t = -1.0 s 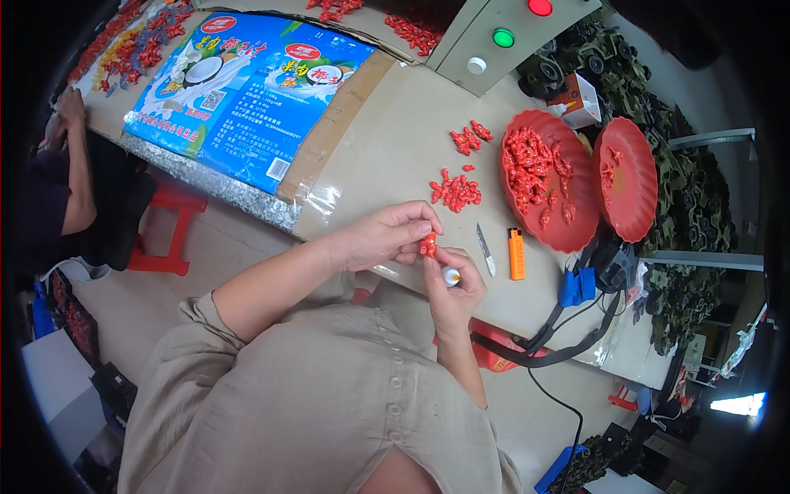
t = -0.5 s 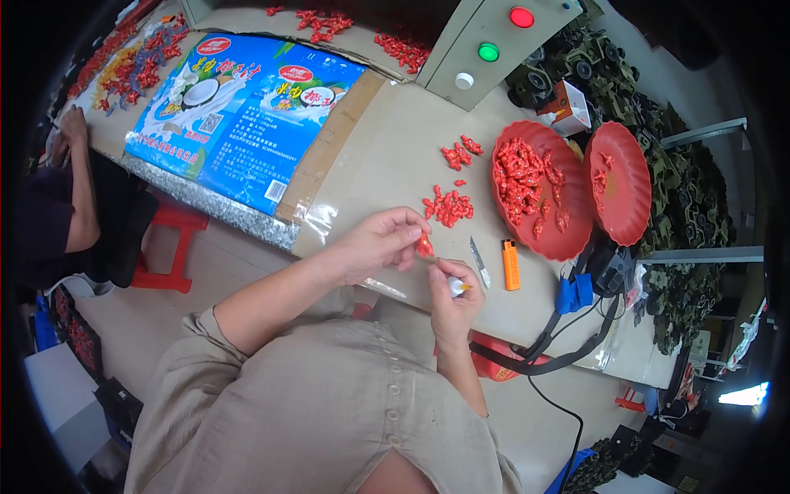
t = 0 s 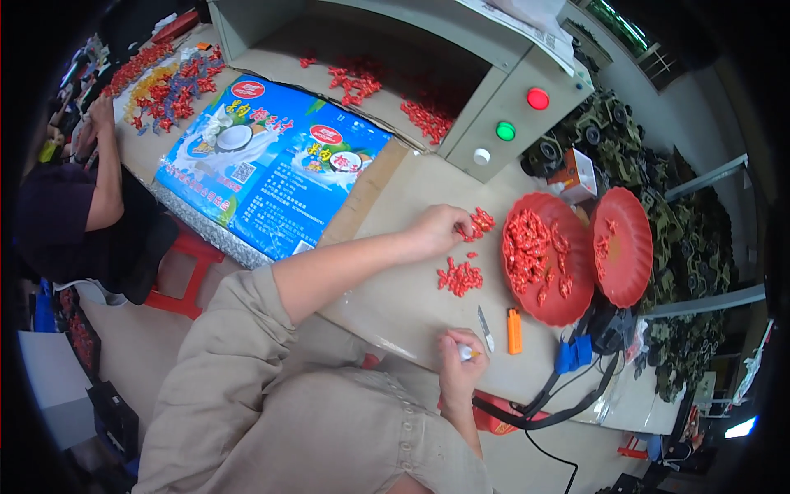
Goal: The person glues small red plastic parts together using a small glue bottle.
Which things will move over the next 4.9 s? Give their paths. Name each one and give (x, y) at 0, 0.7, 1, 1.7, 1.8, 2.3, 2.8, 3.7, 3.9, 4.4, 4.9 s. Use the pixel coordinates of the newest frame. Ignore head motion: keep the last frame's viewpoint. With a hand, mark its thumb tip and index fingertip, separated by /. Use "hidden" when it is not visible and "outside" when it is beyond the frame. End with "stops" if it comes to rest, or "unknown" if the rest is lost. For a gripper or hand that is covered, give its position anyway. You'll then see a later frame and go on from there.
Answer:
small white glue bottle with yellow nozzle: (467, 353) (462, 336) (465, 334) (490, 317) (492, 318) (484, 320) (472, 335) stops
small red plastic part: hidden hidden hidden (424, 273) (428, 281) (431, 295) stops
left hand: (461, 236)/(467, 234) (420, 94)/(414, 91) (423, 94)/(413, 89) (422, 276)/(430, 261) (427, 287)/(435, 271) (436, 313)/(437, 290) (433, 313)/(430, 292) stops
right hand: (445, 340)/(447, 337) (454, 340)/(462, 324) (460, 340)/(467, 321) (492, 324)/(496, 313) (497, 324)/(502, 311) (493, 324)/(494, 313) (468, 340)/(482, 330) stops

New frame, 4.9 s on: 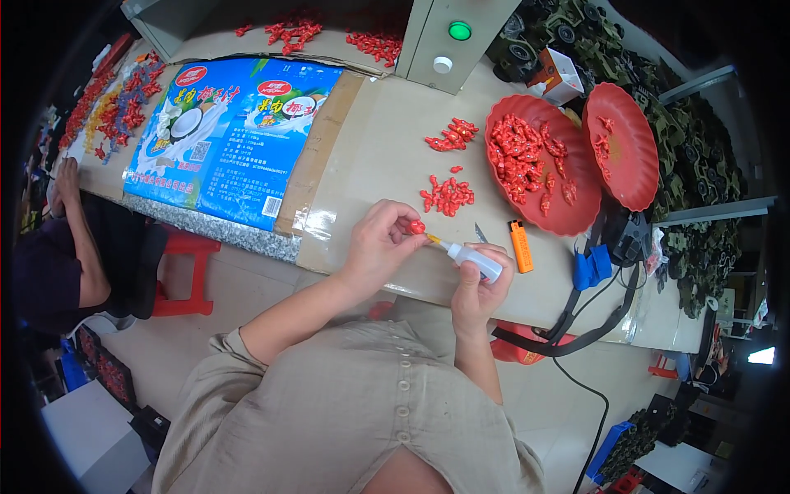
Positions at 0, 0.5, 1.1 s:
small white glue bottle with yellow nozzle: (474, 259) (488, 249) (474, 258)
left hand: (423, 240)/(416, 220) (423, 240)/(424, 222) (405, 225)/(424, 233)
right hand: (467, 265)/(482, 253) (508, 255)/(499, 242) (479, 261)/(484, 249)

